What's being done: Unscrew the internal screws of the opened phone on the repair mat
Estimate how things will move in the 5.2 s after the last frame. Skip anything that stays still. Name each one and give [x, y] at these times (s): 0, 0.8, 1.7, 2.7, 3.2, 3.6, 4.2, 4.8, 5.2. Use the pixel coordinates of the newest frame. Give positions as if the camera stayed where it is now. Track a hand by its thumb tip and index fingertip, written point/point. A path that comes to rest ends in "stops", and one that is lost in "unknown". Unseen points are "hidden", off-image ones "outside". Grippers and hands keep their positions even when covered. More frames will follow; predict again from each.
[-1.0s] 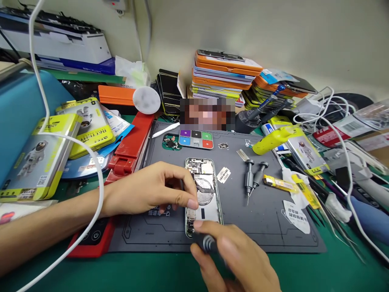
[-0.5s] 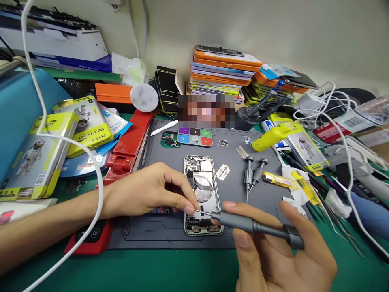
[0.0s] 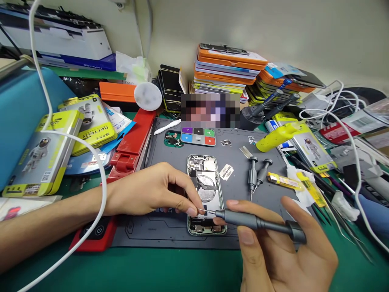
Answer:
gray precision screwdriver: [257, 223] [253, 217] [261, 224] [219, 242] [210, 247] [211, 243] [214, 239] [217, 237] [217, 236]
left hand: [201, 215]/[204, 214] [202, 217]/[206, 214] [204, 211]/[209, 210] [199, 194]/[205, 201] [203, 195]/[206, 204] [207, 196]/[204, 207] stops
right hand: [242, 223]/[283, 204] [238, 218]/[274, 194] [257, 223]/[284, 191] [224, 260]/[220, 241] [237, 259]/[223, 238] [222, 251]/[224, 238] [224, 245]/[232, 230] [223, 242]/[231, 223] [223, 242]/[232, 223]

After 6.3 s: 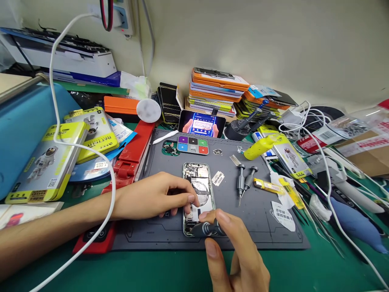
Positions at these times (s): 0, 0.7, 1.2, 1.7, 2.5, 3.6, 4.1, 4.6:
gray precision screwdriver: [207, 230] [206, 230] [205, 230] [205, 234] [222, 225] [221, 224] [213, 233] [213, 233]
right hand: [214, 236]/[221, 213] [213, 238]/[220, 218] [211, 237]/[222, 217] [200, 237]/[218, 217] [213, 230]/[235, 208] [212, 229]/[230, 207] [204, 228]/[218, 217] [218, 241]/[224, 220]

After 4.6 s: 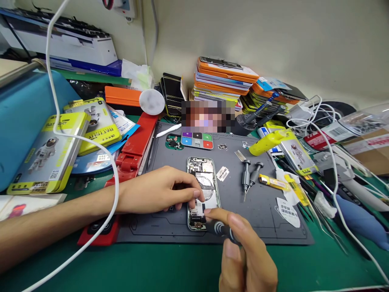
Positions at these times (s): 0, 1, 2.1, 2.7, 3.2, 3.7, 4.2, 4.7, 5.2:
gray precision screwdriver: [222, 230] [224, 224] [224, 225] [224, 230] [207, 233] [216, 227] [253, 231] [220, 226] [215, 232]
left hand: [204, 193]/[203, 204] [210, 194]/[202, 204] [208, 198]/[202, 204] [203, 194]/[203, 203] [206, 196]/[203, 204] [201, 217]/[205, 214] [204, 212]/[198, 218] [208, 192]/[191, 203] [209, 191]/[184, 206]
right hand: [225, 236]/[235, 217] [233, 234]/[247, 214] [219, 229]/[245, 217] [216, 228]/[243, 211] [209, 236]/[211, 225] [212, 231]/[233, 210] [237, 226]/[280, 207] [214, 230]/[233, 209] [211, 234]/[226, 217]

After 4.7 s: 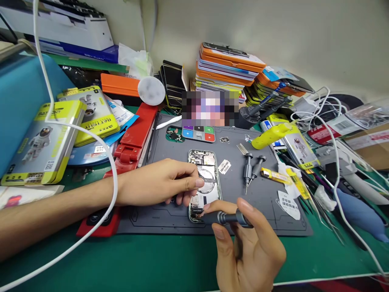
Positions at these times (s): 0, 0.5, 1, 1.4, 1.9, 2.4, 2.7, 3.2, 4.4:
gray precision screwdriver: [224, 218] [219, 224] [223, 219] [225, 218] [222, 218] [222, 218] [223, 217] [217, 228] [246, 218]
left hand: [210, 184]/[193, 195] [211, 183]/[186, 198] [214, 183]/[186, 199] [212, 184]/[185, 200] [214, 188]/[182, 204] [212, 186]/[184, 203] [213, 185]/[183, 202] [212, 186]/[185, 201] [203, 211]/[202, 212]
right hand: [217, 222]/[238, 201] [214, 225]/[231, 209] [214, 225]/[238, 205] [219, 222]/[243, 202] [217, 223]/[237, 204] [218, 221]/[236, 202] [219, 222]/[237, 201] [221, 238]/[227, 218] [227, 217]/[275, 199]

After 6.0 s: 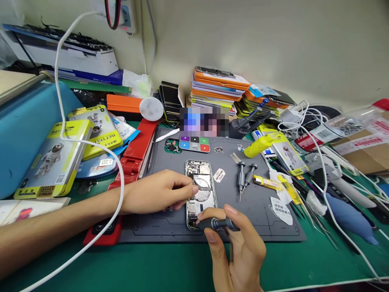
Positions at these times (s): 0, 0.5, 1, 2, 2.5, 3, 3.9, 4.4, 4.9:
gray precision screwdriver: [216, 224] [235, 219] [250, 223] [227, 219] [228, 220] [219, 229] [241, 220] [243, 214] [225, 222]
left hand: [207, 194]/[180, 205] [212, 228]/[202, 224] [215, 227]/[201, 226] [204, 195]/[199, 200] [205, 193]/[199, 203] [208, 198]/[198, 204] [202, 208]/[200, 211] [199, 210]/[199, 212] [201, 206]/[196, 213]
right hand: [209, 230]/[226, 210] [225, 222]/[253, 204] [241, 226]/[276, 212] [218, 223]/[241, 205] [218, 224]/[241, 207] [210, 226]/[232, 218] [231, 223]/[263, 203] [237, 219]/[268, 197] [216, 226]/[240, 210]

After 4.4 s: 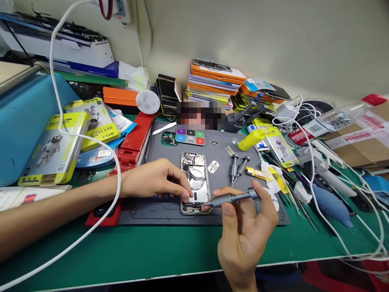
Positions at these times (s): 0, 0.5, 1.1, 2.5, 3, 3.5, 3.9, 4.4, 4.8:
gray precision screwdriver: [231, 198] [214, 205] [210, 206] [231, 204] [226, 202] [228, 199] [230, 199] [228, 200] [226, 199]
right hand: [226, 203]/[253, 182] [207, 210]/[227, 192] [216, 214]/[225, 197] [222, 204]/[255, 186] [218, 205]/[245, 184] [219, 202]/[247, 182] [222, 202]/[250, 182] [221, 202]/[247, 181] [219, 202]/[244, 180]

